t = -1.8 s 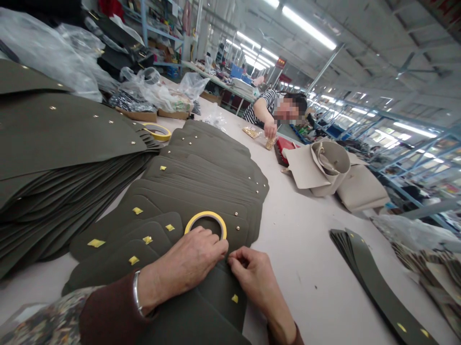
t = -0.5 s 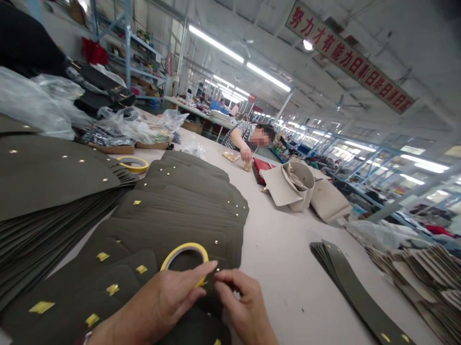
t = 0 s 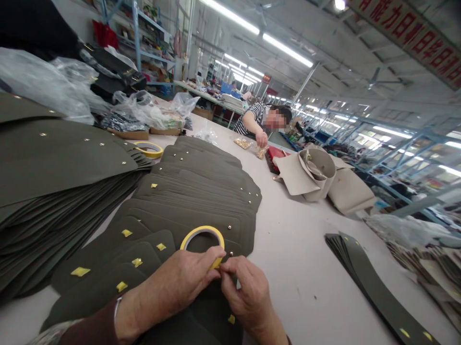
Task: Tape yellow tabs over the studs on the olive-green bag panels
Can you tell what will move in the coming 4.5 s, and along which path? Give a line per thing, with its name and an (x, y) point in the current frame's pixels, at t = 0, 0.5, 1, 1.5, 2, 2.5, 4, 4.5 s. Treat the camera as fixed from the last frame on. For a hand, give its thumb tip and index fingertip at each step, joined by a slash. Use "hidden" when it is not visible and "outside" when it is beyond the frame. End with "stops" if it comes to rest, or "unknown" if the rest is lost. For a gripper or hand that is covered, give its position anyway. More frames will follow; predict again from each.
yellow tape roll: (202, 246) (200, 243) (200, 241) (198, 243) (193, 238) (200, 243) (196, 241) (196, 241)
left hand: (211, 271)/(224, 262) (215, 265)/(214, 278) (210, 266)/(214, 270) (208, 266)/(213, 268) (210, 257)/(216, 257) (210, 264)/(222, 248) (208, 261)/(211, 266) (209, 262)/(211, 267)
right hand: (228, 271)/(218, 276) (228, 266)/(223, 273) (234, 253)/(233, 258) (235, 257)/(235, 259) (227, 268)/(225, 277) (225, 265)/(216, 266) (225, 259)/(227, 268) (226, 259)/(226, 253)

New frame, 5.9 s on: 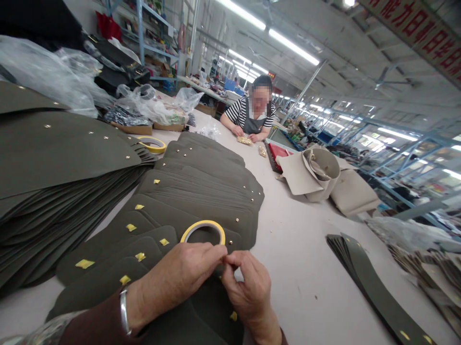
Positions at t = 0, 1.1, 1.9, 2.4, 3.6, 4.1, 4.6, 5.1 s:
yellow tape roll: (203, 239) (200, 238) (194, 230) (203, 240) (206, 227) (205, 229) stops
left hand: (215, 259)/(219, 267) (208, 260)/(214, 264) (210, 248)/(213, 253) (218, 260)/(229, 238) (218, 249)/(218, 255) (218, 250)/(218, 255) (218, 251)/(218, 257) (217, 252)/(225, 248)
right hand: (231, 262)/(224, 266) (233, 242)/(231, 239) (229, 260)/(224, 266) (232, 260)/(226, 253) (241, 247)/(237, 250) (235, 250)/(230, 254) (237, 255)/(233, 257) (231, 258)/(228, 267)

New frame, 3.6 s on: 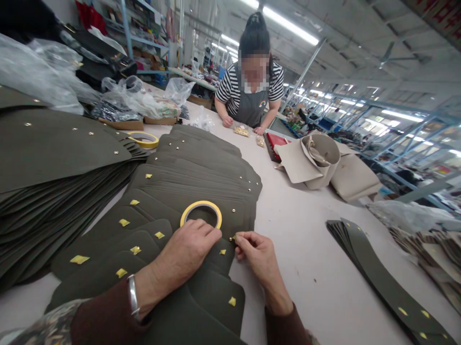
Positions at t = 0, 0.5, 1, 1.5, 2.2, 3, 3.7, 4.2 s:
right hand: (237, 236)/(235, 240) (232, 239)/(227, 243) (234, 244)/(230, 247) (228, 247)/(225, 256) (230, 247)/(222, 250) (232, 226)/(229, 230) stops

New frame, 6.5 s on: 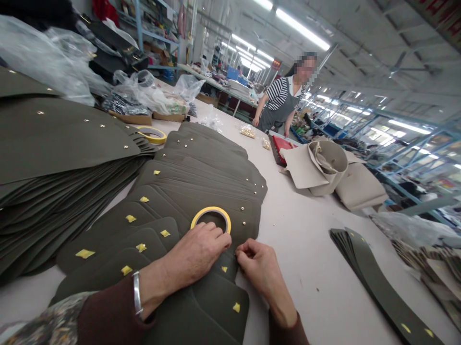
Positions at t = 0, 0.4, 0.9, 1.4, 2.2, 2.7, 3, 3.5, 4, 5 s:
left hand: (222, 246)/(223, 251) (223, 247)/(224, 252) (223, 245)/(235, 245) (225, 249)/(237, 234) (223, 243)/(225, 250) (219, 243)/(222, 248) (223, 241)/(222, 247) (224, 240)/(232, 236) (226, 244)/(234, 242) (221, 236)/(222, 241)
right hand: (240, 253)/(237, 258) (242, 255)/(241, 261) (236, 253)/(234, 265) (238, 250)/(231, 249) (249, 232)/(246, 235) (244, 229)/(245, 227) (246, 234)/(243, 235) (238, 248)/(237, 256) (239, 247)/(231, 252) (244, 235)/(243, 240)

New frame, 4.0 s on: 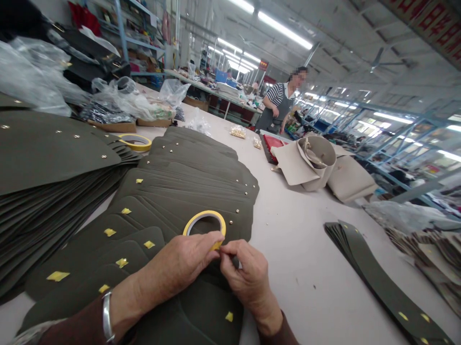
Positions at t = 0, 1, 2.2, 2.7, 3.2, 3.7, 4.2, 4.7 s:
yellow tape roll: (205, 229) (196, 224) (200, 221) (203, 230) (199, 226) (199, 225) (201, 227) (198, 224)
left hand: (215, 250)/(223, 247) (211, 241)/(212, 247) (211, 244)/(218, 245) (212, 252)/(223, 239) (214, 250)/(214, 260) (211, 248)/(212, 254) (212, 249)/(212, 255) (212, 246)/(221, 238)
right hand: (228, 251)/(220, 258) (234, 238)/(235, 243) (227, 251)/(224, 261) (226, 252)/(217, 251) (225, 249)/(222, 253) (233, 232)/(230, 237) (236, 238)/(232, 239) (227, 251)/(224, 256)

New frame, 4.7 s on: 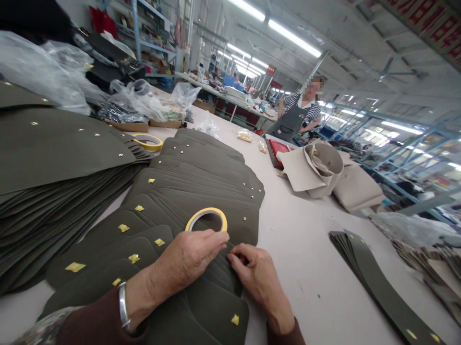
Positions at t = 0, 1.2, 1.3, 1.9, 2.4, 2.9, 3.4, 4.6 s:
yellow tape roll: (207, 225) (206, 219) (205, 220) (207, 224) (208, 225) (213, 229) (224, 224) (215, 223)
left hand: (220, 247)/(229, 241) (220, 244)/(220, 249) (218, 243)/(218, 247) (219, 248)/(219, 254) (220, 249)/(219, 256) (225, 253)/(234, 248) (233, 246)/(242, 236) (226, 247)/(227, 250)
right hand: (232, 254)/(230, 258) (245, 243)/(244, 245) (245, 244)/(244, 247) (242, 259)/(237, 266) (244, 263)/(242, 269) (239, 260)/(237, 272) (244, 247)/(236, 250) (243, 238)/(240, 242)

